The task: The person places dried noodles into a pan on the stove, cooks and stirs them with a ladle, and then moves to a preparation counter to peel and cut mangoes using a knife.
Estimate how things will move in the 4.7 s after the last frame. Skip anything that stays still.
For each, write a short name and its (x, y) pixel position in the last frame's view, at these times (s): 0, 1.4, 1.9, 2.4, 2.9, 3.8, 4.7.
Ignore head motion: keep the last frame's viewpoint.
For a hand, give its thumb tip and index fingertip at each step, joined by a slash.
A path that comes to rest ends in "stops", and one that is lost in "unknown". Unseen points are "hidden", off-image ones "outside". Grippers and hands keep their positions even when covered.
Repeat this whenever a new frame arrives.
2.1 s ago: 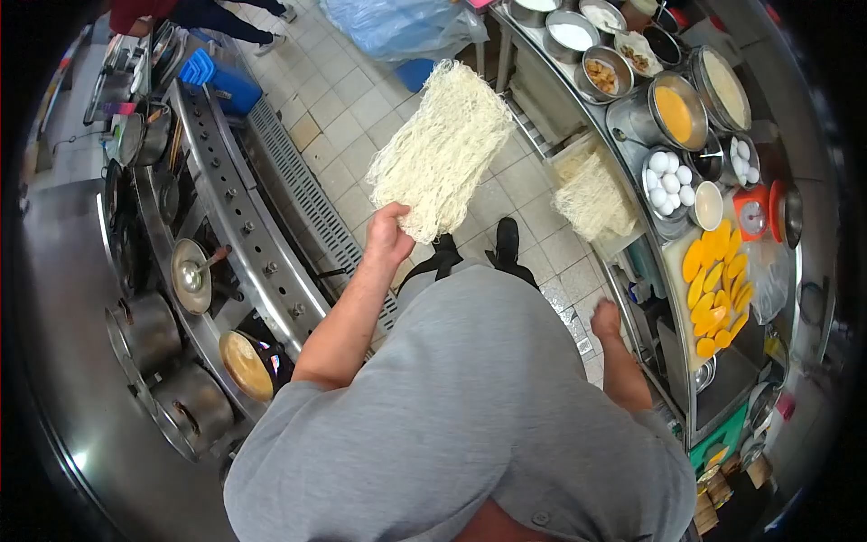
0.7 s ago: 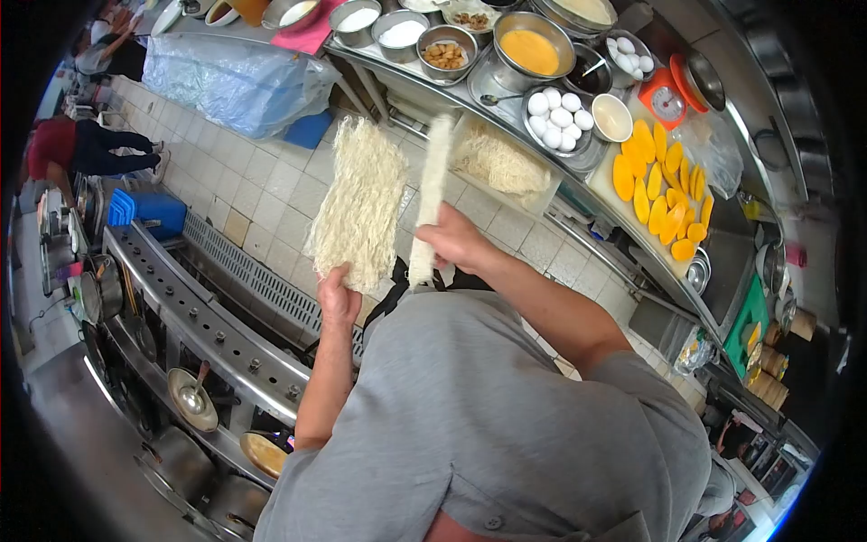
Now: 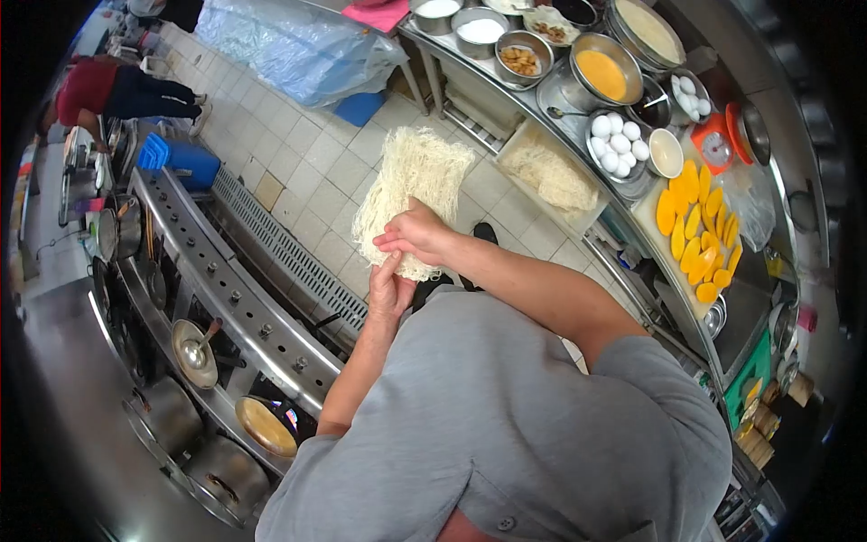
block of dried noodles: (410, 203) (364, 306) (363, 393) (370, 375) (385, 289) (396, 282) (381, 306)
small clump of dried noodles: hidden (495, 155) (236, 456) hidden hidden hidden hidden
left hand: (392, 251)/(400, 234) (363, 355)/(364, 331) (370, 418)/(366, 399) (369, 407)/(368, 388) (372, 335)/(372, 317) (375, 327)/(376, 311) (372, 358)/(371, 339)
right hand: (393, 224)/(403, 208) (509, 163)/(499, 146) (242, 456)/(238, 441) (494, 254)/(497, 256) (577, 182)/(581, 179) (525, 179)/(550, 167) (568, 182)/(559, 185)

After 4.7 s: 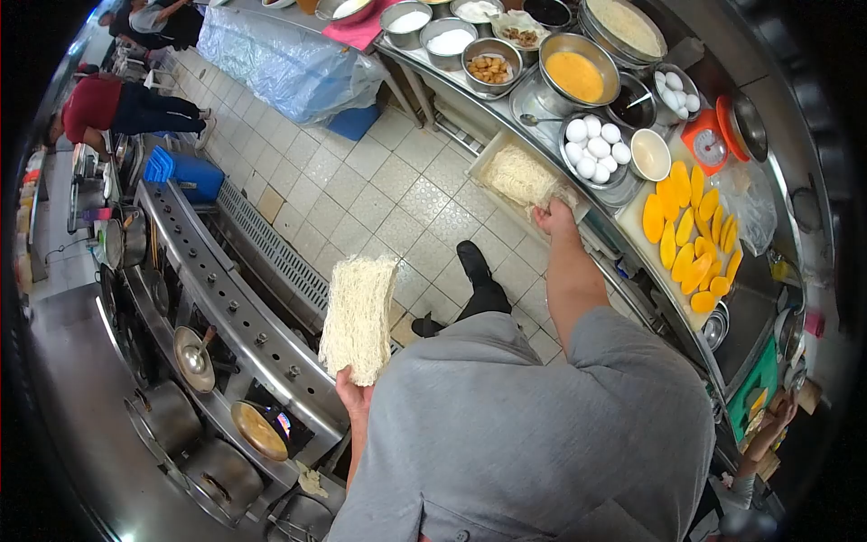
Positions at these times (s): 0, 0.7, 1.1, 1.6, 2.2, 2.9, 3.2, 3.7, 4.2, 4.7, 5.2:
block of dried noodles: (359, 318) (358, 316) (355, 323) (353, 344) (361, 408) (410, 466) (399, 508) (276, 511) (259, 471) (246, 462) (225, 446)
small clump of dried noodles: (545, 203) (567, 191) (565, 192) (560, 235) (213, 421) (263, 433) (263, 433) (263, 433) hidden hidden hidden
left hand: (348, 367)/(350, 350) (342, 362)/(346, 341) (342, 371)/(345, 351) (344, 384)/(342, 364) (372, 431)/(369, 415) (425, 479)/(420, 471) (424, 523)/(418, 516) (297, 541)/(291, 532) (259, 490)/(261, 486) (248, 478)/(249, 479) (237, 460)/(229, 456)
right hand: (553, 191)/(545, 194) (565, 198)/(571, 198) (559, 193)/(569, 192) (557, 244)/(557, 236) (209, 475)/(207, 472) (249, 392)/(248, 388) (502, 234)/(497, 220) (535, 178)/(541, 175) (260, 298)/(266, 292) (193, 330)/(205, 340) (188, 344)/(190, 345)

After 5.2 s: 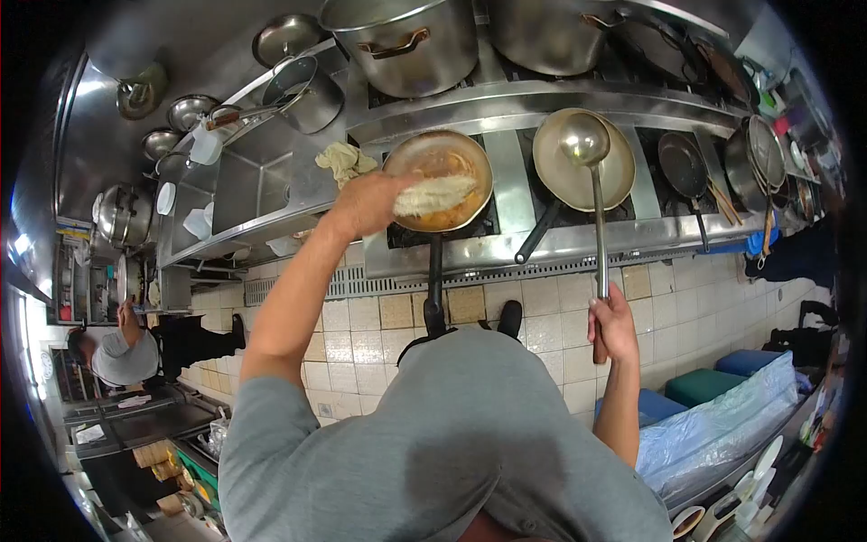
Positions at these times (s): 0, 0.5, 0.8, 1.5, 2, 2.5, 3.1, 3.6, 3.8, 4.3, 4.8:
steel ladle with wooden handle: (599, 224) (501, 203) (492, 221) (497, 229) (508, 238) (495, 241) (473, 227) (481, 232) (497, 226) (499, 250) (490, 238)
left hand: (396, 208)/(412, 184) (377, 213)/(404, 202) (378, 215)/(405, 205) (391, 209)/(418, 202) (395, 205)/(421, 197) (394, 211)/(421, 203) (396, 209)/(418, 201) (400, 204)/(421, 193) stops
right hand: (594, 301)/(592, 285) (527, 279)/(529, 254) (505, 277)/(502, 268) (509, 287)/(505, 270) (539, 309)/(538, 275) (533, 311)/(532, 281) (509, 289)/(505, 270) (517, 294)/(513, 268) (526, 290)/(526, 263) (532, 314)/(526, 285) (518, 308)/(515, 275)

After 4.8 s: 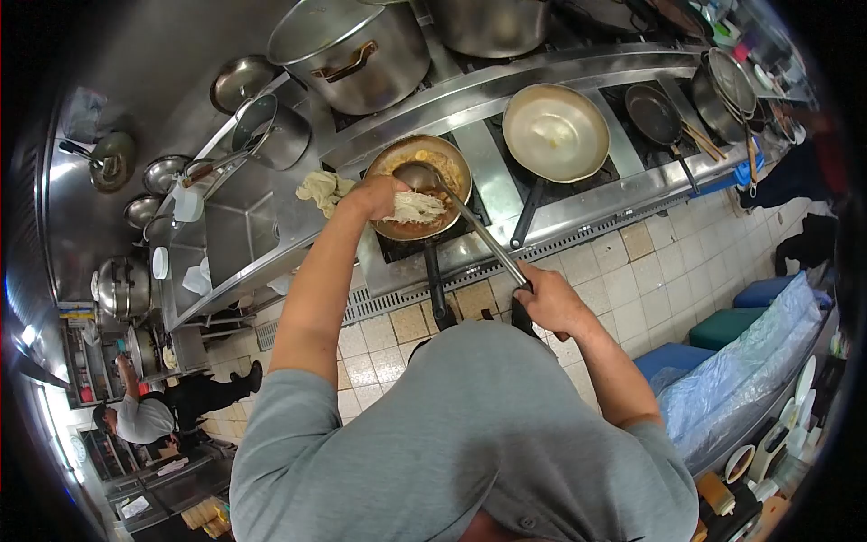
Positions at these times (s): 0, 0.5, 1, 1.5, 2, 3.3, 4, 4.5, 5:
block of dried noodles: (413, 207) (412, 202) (416, 195) (410, 190) stops
steel ladle with wooden handle: (481, 230) (490, 232) (516, 225) (470, 207) (450, 215) (427, 230) (437, 219) (455, 204) (468, 224)
left hand: (389, 215)/(407, 197) (390, 204)/(405, 188) (400, 184)/(407, 170) (361, 200)/(327, 179) (373, 392)/(361, 386) (371, 384)/(370, 381) (372, 411)/(371, 409) (368, 407)/(366, 405) (380, 397)/(378, 394)
right hand: (523, 292)/(512, 260) (534, 292)/(522, 263) (545, 297)/(540, 265) (526, 274)/(523, 240) (501, 280)/(498, 245) (472, 291)/(470, 255) (478, 276)/(479, 243) (499, 269)/(498, 241) (532, 280)/(529, 268)

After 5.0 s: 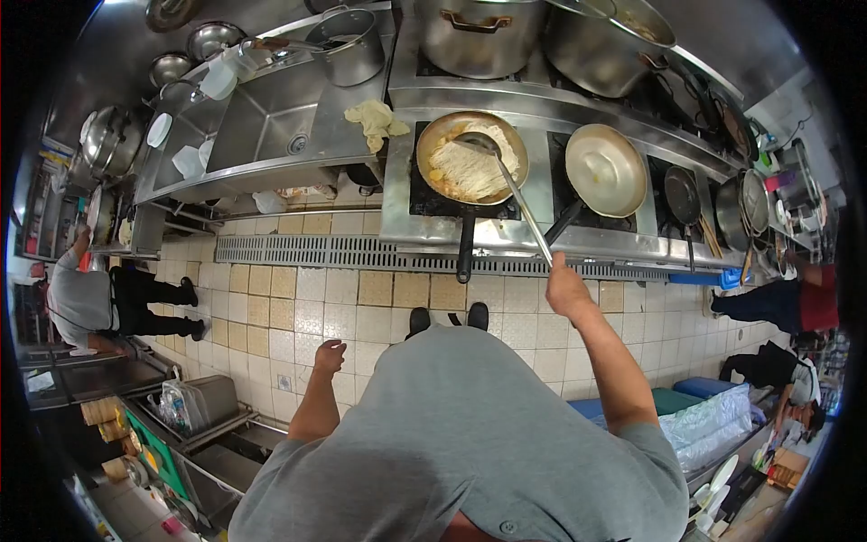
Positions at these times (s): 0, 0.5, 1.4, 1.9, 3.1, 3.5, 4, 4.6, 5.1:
steel ladle with wooden handle: (522, 207) (536, 207) outside outside (501, 234) (498, 240) (512, 250) (477, 191) (483, 180)
left hand: (344, 345)/(341, 342) (370, 344)/(364, 341) (298, 279)/(298, 277) (298, 320)/(298, 318) (326, 369)/(323, 365) (442, 259)/(456, 267) (461, 245)/(459, 255) (444, 233)/(443, 241) (443, 229)/(442, 239)
right hand: (558, 278)/(558, 267) (547, 269)/(551, 261) (457, 4)/(462, 7) outside (511, 288)/(522, 269) (508, 283)/(515, 266) (510, 319)/(518, 294) (498, 250)/(502, 217) (548, 234)/(527, 200)

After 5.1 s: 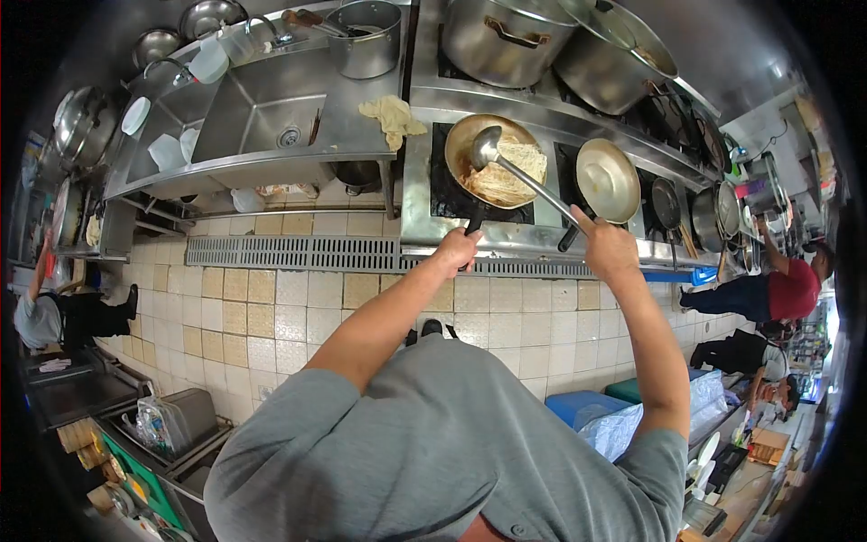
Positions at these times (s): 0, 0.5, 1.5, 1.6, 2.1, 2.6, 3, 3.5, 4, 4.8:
steel ladle with wooden handle: (539, 188) (535, 235) (533, 246) (543, 237) (554, 198) (562, 211) (548, 213) (560, 237) (538, 236) (523, 233)
left hand: (481, 232)/(478, 241) (483, 234)/(479, 242) (433, 243)/(442, 256) (406, 255)/(410, 267) (326, 330)/(324, 337) (332, 340)/(327, 341) (334, 323)/(329, 324) (329, 344)/(323, 358) (351, 309)/(347, 310) (340, 321)/(336, 322)
right hand: (597, 240)/(578, 209) (549, 291)/(553, 266) (533, 293)/(533, 277) (535, 295)/(531, 278) (562, 231)/(562, 218) (571, 258)/(563, 244) (551, 240)/(546, 239) (554, 275)/(551, 254) (540, 281)/(539, 267) (519, 280)/(519, 268)

